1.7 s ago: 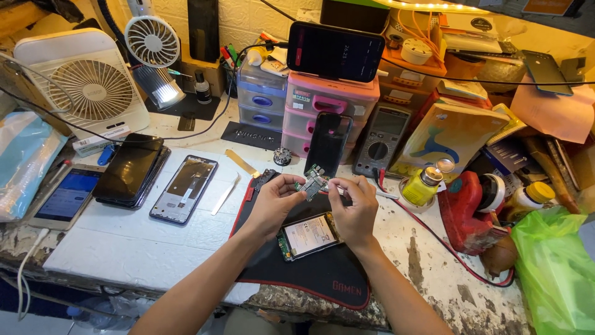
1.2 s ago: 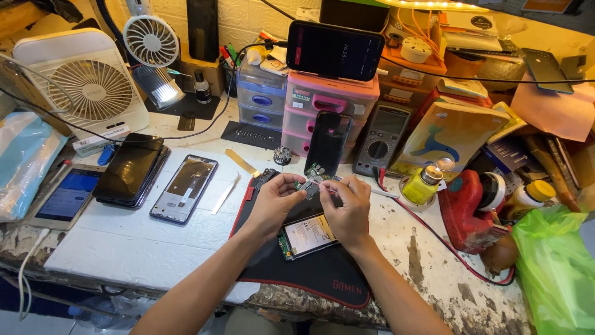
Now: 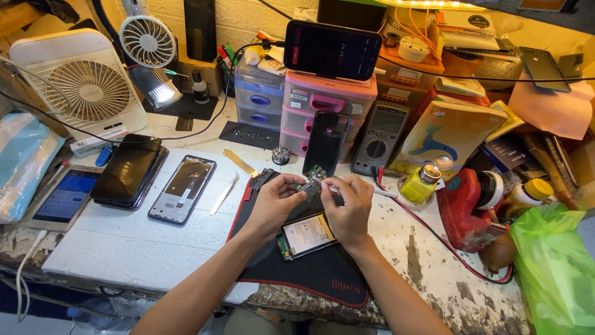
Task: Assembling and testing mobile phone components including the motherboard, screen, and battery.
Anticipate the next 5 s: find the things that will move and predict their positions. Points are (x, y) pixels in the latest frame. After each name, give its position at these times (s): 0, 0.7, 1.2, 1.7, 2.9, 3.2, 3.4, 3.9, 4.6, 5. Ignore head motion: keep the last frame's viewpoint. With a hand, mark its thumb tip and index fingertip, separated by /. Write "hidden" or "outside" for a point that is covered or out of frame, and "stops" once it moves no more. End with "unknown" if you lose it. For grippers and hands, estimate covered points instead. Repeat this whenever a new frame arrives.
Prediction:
small green phone motherboard: (313, 181) (312, 180) (312, 180) (311, 179) (308, 181) (308, 180) (308, 180) (288, 174) (299, 190) (291, 194)
pink cotton swab: (327, 185) (327, 189) (320, 188) (335, 178) (321, 193) (320, 188) (319, 191) (351, 170) (464, 162) hidden
left hand: (307, 197)/(306, 182) (305, 194)/(303, 180) (305, 194)/(303, 180) (303, 194)/(301, 179) (303, 196)/(290, 168) (304, 196)/(292, 168) (302, 193)/(292, 168) (280, 177)/(274, 163) (298, 187)/(296, 175) (293, 185)/(290, 176)
right hand: (322, 184)/(324, 183) (320, 188)/(323, 187) (315, 189)/(317, 189) (334, 181)/(331, 174) (311, 190)/(313, 185) (315, 187)/(315, 181) (312, 190)/(310, 183) (352, 168)/(351, 168) (458, 160)/(461, 161) (439, 162)/(445, 159)

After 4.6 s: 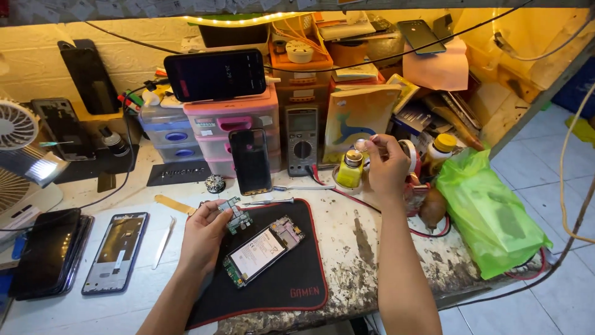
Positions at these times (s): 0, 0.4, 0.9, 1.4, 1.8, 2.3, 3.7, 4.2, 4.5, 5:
small green phone motherboard: (234, 214) (226, 221) hidden hidden hidden (250, 198) (252, 203) stops
pink cotton swab: (374, 140) hidden hidden hidden (350, 136) (277, 180) (269, 199) stops
left hand: (232, 212)/(227, 200) (224, 213)/(220, 204) (26, 287)/(31, 249) outside (192, 240)/(201, 204) (246, 201)/(244, 188) stops

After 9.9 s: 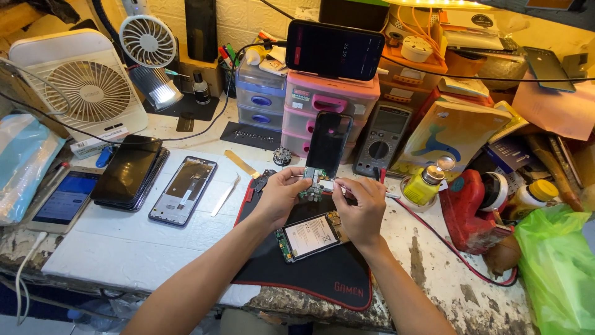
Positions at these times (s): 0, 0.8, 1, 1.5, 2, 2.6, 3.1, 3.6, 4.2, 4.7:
small green phone motherboard: (315, 183) (322, 184) stops
pink cotton swab: (342, 189) (337, 189) (336, 189) (338, 188) (339, 188) (347, 189) (363, 184) (341, 189) (341, 190) (347, 186)
right hand: (336, 184)/(335, 182) (332, 185)/(332, 183) (330, 185)/(331, 184) (332, 183)/(332, 182) (334, 183)/(334, 183) (338, 181)/(338, 181) (355, 176)/(354, 174) (335, 186)/(334, 185) stops

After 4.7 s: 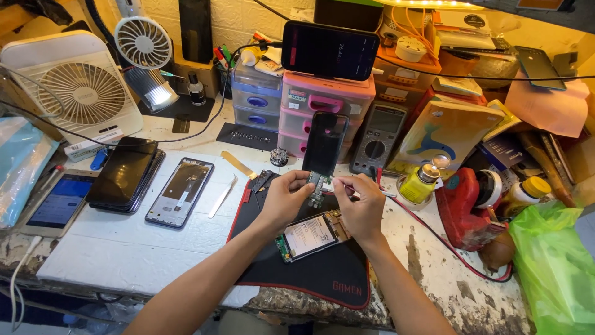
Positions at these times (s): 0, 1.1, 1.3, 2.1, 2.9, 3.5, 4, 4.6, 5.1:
pink cotton swab: (344, 185) (335, 189) (337, 189) (334, 191) (334, 191) (351, 184) (344, 183) (335, 187) (329, 188)
right hand: (334, 182)/(332, 184) (328, 188)/(327, 185) (329, 188)/(328, 186) (330, 188)/(329, 188) (332, 187)/(331, 187) (346, 179)/(344, 177) (338, 183)/(338, 180) (330, 186)/(330, 185) (326, 189)/(327, 189)

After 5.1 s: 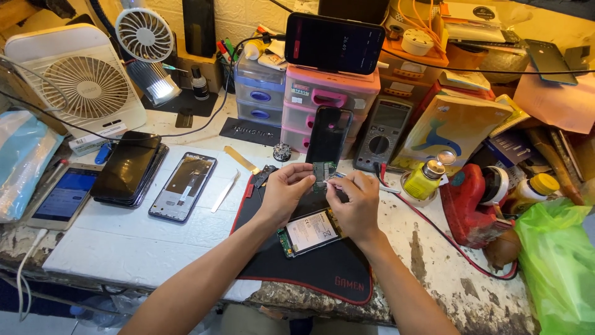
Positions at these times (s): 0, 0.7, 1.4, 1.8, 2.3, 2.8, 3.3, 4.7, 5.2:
small green phone motherboard: (323, 175) (321, 170) (321, 169) (290, 149) (309, 163) (311, 171) (314, 179) (319, 186) (318, 187)
pink cotton swab: (332, 183) (325, 188) (334, 189) (359, 179) hidden hidden hidden hidden hidden
white toothbrush: (387, 190) (387, 190) (387, 190) (387, 190) (369, 176) (446, 155) (459, 180) (310, 194) (317, 194)
left hand: (316, 178)/(314, 165) (313, 175)/(308, 164) (312, 174)/(306, 163) (282, 157)/(274, 147) (301, 168)/(293, 159) (306, 177)/(300, 165) (306, 181)/(307, 168) (311, 188)/(318, 167) (309, 188)/(315, 169)
right hand: (329, 185)/(330, 184) (322, 186)/(322, 188) (328, 182)/(327, 185) (353, 180)/(355, 177) (368, 182)/(362, 179) (445, 175)/(434, 159) (459, 188)/(441, 176) (351, 184)/(335, 175) (350, 192)/(335, 184)

